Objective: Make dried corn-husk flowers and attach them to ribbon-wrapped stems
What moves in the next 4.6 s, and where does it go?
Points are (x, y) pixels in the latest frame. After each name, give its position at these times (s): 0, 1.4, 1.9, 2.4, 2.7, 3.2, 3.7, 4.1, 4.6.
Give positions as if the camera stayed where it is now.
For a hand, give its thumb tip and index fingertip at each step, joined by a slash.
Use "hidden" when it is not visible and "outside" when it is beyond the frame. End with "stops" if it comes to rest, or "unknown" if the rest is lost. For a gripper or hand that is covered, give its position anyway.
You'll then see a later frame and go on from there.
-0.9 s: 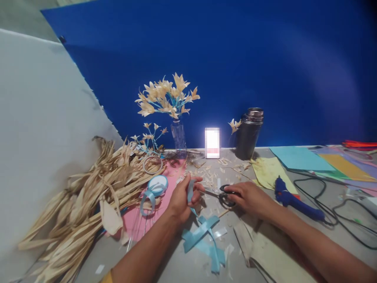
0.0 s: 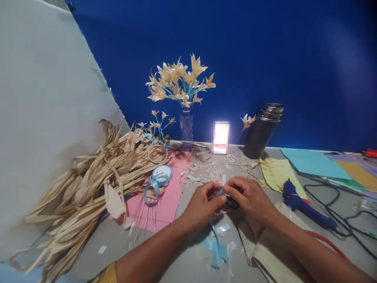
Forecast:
short light blue ribbon strip: (221, 189) (213, 181) (209, 193) (209, 201) (222, 184) (266, 173) (267, 169) (277, 183) (270, 177)
blue hot glue gun: (302, 204) (302, 204) (302, 204) (302, 204) (302, 204) (301, 197) (303, 194) (312, 187) (354, 187)
left hand: (231, 195)/(227, 194) (205, 175)/(200, 178) (214, 184)/(208, 187) (218, 187)/(208, 189) (231, 183)/(222, 185) (263, 172)/(264, 173) (263, 168)/(265, 171) (272, 180)/(275, 182) (269, 173)/(270, 176)
right hand: (224, 187)/(226, 196) (229, 186)/(231, 190) (242, 178)/(253, 189) (291, 170)/(302, 183) (309, 204)/(309, 195) (299, 204)/(299, 201) (303, 202)/(303, 197) (311, 195)/(308, 193) (345, 188)/(319, 194)

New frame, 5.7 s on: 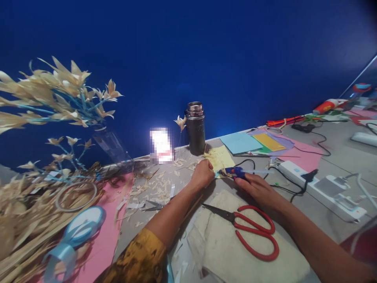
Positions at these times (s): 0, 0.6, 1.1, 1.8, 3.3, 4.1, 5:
short light blue ribbon strip: (216, 175) (216, 175) (216, 176) (214, 160) (155, 221) (165, 229) (156, 224)
blue hot glue gun: (237, 172) (240, 171) (238, 174) (246, 172) (206, 213) stops
corn-husk flower on thin stem: hidden hidden hidden hidden (194, 166) (166, 197) (160, 213)
left hand: (211, 175)/(212, 170) (210, 175)/(213, 171) (211, 175)/(212, 172) (210, 160)/(209, 158) (154, 207)/(148, 205) (168, 216)/(165, 214) (152, 210)/(154, 215)
right hand: (237, 177)/(240, 189) (237, 177)/(235, 186) (236, 178)/(234, 187) (240, 176)/(244, 179) (198, 170)/(197, 168) (160, 203)/(172, 192) (154, 221)/(165, 217)

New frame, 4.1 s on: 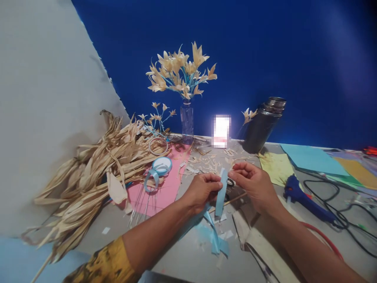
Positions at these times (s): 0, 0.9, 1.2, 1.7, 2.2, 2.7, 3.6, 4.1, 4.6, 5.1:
short light blue ribbon strip: (221, 193) (218, 185) (210, 181) (213, 184) (214, 183) (213, 182) (213, 178) (214, 181) stops
corn-husk flower on thin stem: (231, 170) (221, 180) (229, 178) (218, 185) hidden hidden hidden hidden hidden hidden
left hand: (228, 185)/(222, 182) (222, 173)/(216, 179) (214, 171)/(214, 172) (216, 175)/(219, 175) (213, 173)/(218, 174) (212, 172)/(217, 172) (211, 166)/(213, 169) (211, 165)/(211, 172) (212, 167)/(208, 172) (215, 169)/(210, 169)
right hand: (228, 171)/(233, 168) (219, 182)/(222, 185) (228, 176)/(230, 181) (218, 189)/(218, 195) (218, 189)/(218, 195) (219, 190)/(219, 196) (220, 191)/(220, 196) (220, 192)/(220, 198) stops

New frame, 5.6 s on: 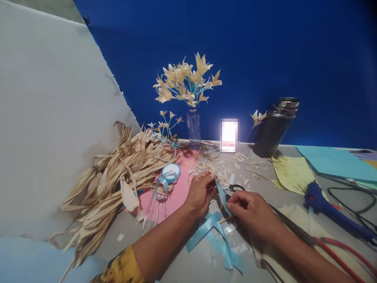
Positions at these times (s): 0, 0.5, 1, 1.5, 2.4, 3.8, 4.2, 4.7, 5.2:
short light blue ribbon strip: (222, 196) (225, 189) (229, 181) (226, 191) (235, 190) (238, 194) (229, 181) (252, 181) (267, 176)
blue hot glue gun: (328, 209) (328, 209) (328, 209) (328, 209) (328, 209) (328, 209) (328, 209) (320, 203) (330, 200)
corn-husk flower on thin stem: hidden hidden hidden hidden (240, 182) (240, 186) (232, 172) (258, 171) (272, 165)
left hand: (219, 174)/(215, 178) (228, 183)/(222, 176) (212, 172)/(209, 185) (228, 181)/(222, 186) (238, 193)/(233, 199) (241, 198)/(232, 196) (231, 188)/(225, 188) (257, 186)/(245, 185) (273, 179)/(264, 179)
right hand: (229, 206)/(231, 212) (231, 201)/(232, 207) (233, 196)/(234, 203) (231, 204)/(232, 209) (235, 186)/(235, 192) (239, 186)/(240, 193) (273, 179)/(269, 188) (343, 221)/(326, 204) (340, 211)/(331, 194)

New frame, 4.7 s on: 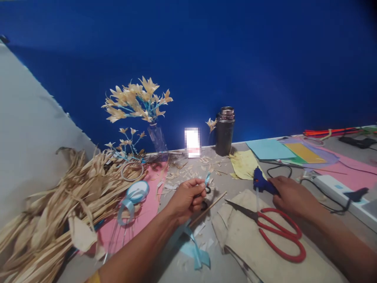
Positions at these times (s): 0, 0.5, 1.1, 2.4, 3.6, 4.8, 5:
short light blue ribbon strip: (207, 181) (220, 173) (224, 175) (228, 175) (246, 187) (250, 192) (252, 197)
blue hot glue gun: (265, 185) (264, 180) (249, 196) (262, 189) (281, 197) stops
corn-husk flower on thin stem: (210, 171) (222, 163) (227, 164) (232, 163) (253, 175) (258, 180) (263, 180)
left hand: (210, 184)/(204, 186) (224, 175)/(220, 177) (228, 176)/(221, 180) (231, 178)/(228, 181) (249, 193)/(242, 198) (250, 195)/(246, 203) (256, 203)/(251, 206)
right hand: (278, 193)/(268, 184) (270, 187)/(264, 176) (251, 200)/(246, 199) (270, 190)/(260, 181) (250, 179)/(245, 173) (254, 185)/(251, 167) (261, 187)/(253, 167)

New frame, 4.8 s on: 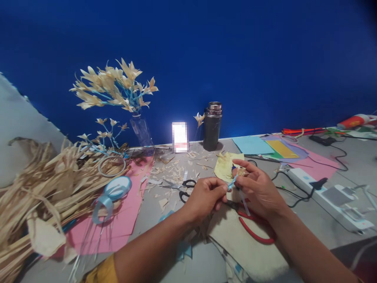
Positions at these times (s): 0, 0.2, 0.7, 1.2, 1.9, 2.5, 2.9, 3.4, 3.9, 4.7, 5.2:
short light blue ribbon strip: (232, 185) (233, 189) (231, 181) (233, 188) (208, 178) (203, 187) (207, 190) (205, 192) (205, 200) (209, 172) (217, 173)
blue hot glue gun: (236, 173) (236, 173) (236, 173) (236, 173) (236, 173) (236, 173) (236, 173) (236, 173) (236, 173) (241, 181) (267, 166)
corn-husk flower on thin stem: (239, 173) (243, 173) (241, 170) (246, 169) (220, 169) (212, 169) (214, 167) (211, 167) (212, 166) (216, 152) (221, 158)
left hand: (231, 187)/(228, 195) (236, 194)/(231, 197) (228, 187)/(228, 192) (237, 193)/(231, 193) (207, 182)/(206, 186) (203, 184)/(203, 187) (208, 194)/(206, 195) (210, 196)/(208, 191) (209, 200)/(209, 195) (212, 174)/(211, 170) (221, 173)/(217, 169)
right hand: (236, 177)/(233, 161) (241, 179)/(236, 161) (240, 178)/(235, 161) (245, 174)/(241, 159) (215, 178)/(216, 175) (205, 174)/(209, 178) (211, 175)/(209, 174) (210, 170)/(211, 174) (209, 171)/(209, 174) (255, 189)/(245, 180) (267, 175)/(266, 168)

